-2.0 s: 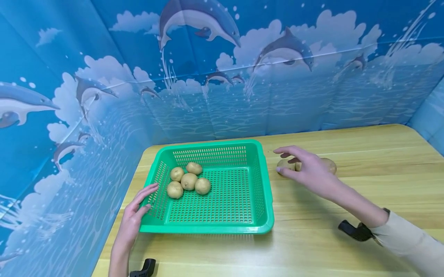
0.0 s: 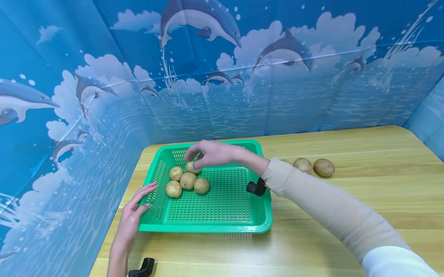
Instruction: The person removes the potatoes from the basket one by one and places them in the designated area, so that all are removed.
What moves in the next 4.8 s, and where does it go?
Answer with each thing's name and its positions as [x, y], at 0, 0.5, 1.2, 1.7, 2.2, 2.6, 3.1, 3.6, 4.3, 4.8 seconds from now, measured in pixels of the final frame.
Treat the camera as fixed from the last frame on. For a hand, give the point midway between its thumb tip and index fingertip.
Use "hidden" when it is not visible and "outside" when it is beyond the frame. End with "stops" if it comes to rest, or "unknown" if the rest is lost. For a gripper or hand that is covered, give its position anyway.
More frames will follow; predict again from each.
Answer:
large yellow potato: [201, 185] [201, 185] [201, 185] [203, 187] [200, 182] [194, 174] [189, 167] [185, 163] [184, 170] [198, 168]
right hand: [196, 165] [198, 177] [206, 185] [207, 189] [206, 182] [199, 175] [192, 168] [188, 164] [188, 175] [202, 174]

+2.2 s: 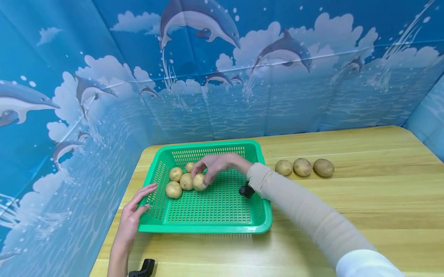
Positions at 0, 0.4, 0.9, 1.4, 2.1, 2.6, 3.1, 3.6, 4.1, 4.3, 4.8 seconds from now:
large yellow potato: [200, 182] [194, 174] [188, 167] [185, 163] [184, 170] [198, 168] [221, 164] [247, 162] [262, 163] [270, 163] [292, 160]
right hand: [205, 182] [198, 175] [192, 168] [188, 164] [188, 175] [202, 174] [225, 170] [251, 166] [267, 167] [274, 166] [296, 163]

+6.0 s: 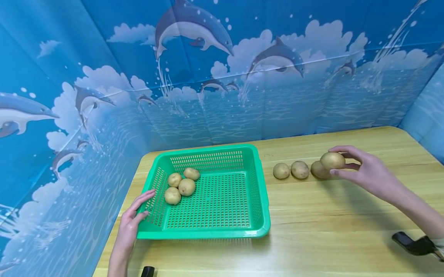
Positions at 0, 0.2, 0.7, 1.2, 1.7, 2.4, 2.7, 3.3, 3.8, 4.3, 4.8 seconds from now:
large yellow potato: [332, 161] [338, 160] [344, 162] [346, 167] [345, 168] [344, 169] stops
right hand: [337, 161] [342, 161] [347, 162] [347, 165] [347, 165] [344, 166] [343, 166] [349, 161] [327, 162] [296, 164] [272, 167]

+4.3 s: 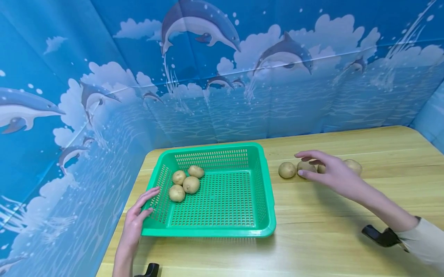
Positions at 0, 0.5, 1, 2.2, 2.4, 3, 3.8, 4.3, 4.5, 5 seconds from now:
oval yellow potato: [196, 172] [196, 172] [196, 172] [196, 172] [196, 172] [195, 171] [193, 175] [194, 174] [192, 172] [187, 169]
right hand: [304, 164] [278, 165] [249, 165] [201, 162] [199, 164] [196, 169] [197, 174] [197, 173] [196, 171] [191, 168]

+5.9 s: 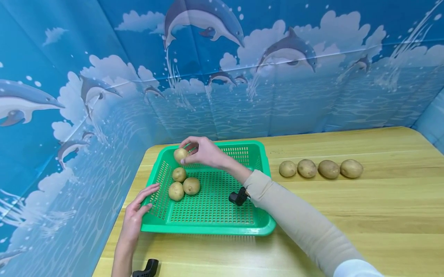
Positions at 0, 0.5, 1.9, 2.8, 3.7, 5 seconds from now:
oval yellow potato: [182, 156] [182, 151] [200, 152] [228, 158] [259, 165] [290, 180]
right hand: [187, 156] [187, 151] [205, 153] [234, 159] [266, 164] [297, 177]

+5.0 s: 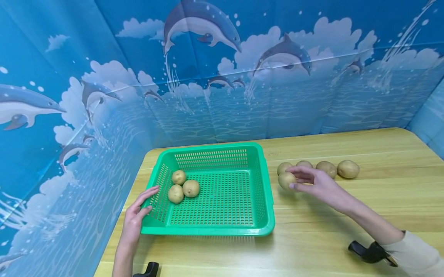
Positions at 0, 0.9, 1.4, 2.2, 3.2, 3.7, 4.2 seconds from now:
oval yellow potato: [287, 181] [289, 189] stops
right hand: [294, 177] [294, 184] [297, 184] [296, 188] [298, 188] [301, 187] [292, 178]

